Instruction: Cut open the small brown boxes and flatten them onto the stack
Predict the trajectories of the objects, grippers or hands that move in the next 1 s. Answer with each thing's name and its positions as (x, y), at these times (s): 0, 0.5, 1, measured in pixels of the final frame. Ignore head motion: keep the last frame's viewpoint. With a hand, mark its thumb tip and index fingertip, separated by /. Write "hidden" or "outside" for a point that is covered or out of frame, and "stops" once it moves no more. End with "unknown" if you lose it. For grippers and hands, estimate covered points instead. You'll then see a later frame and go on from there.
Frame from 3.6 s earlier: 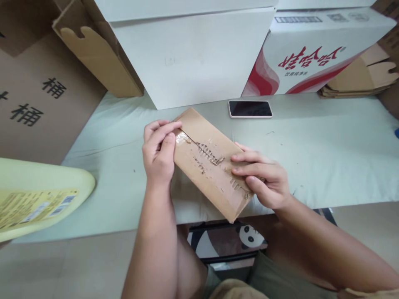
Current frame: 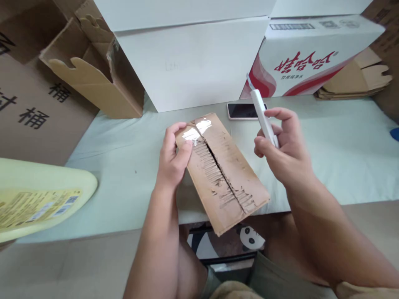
white utility knife: (262, 115) (245, 155) (242, 162)
left hand: (192, 140)/(185, 127) (203, 142)/(192, 126) (201, 143)/(193, 129)
right hand: (252, 137)/(258, 116) (237, 185)/(226, 159) (236, 174)/(218, 154)

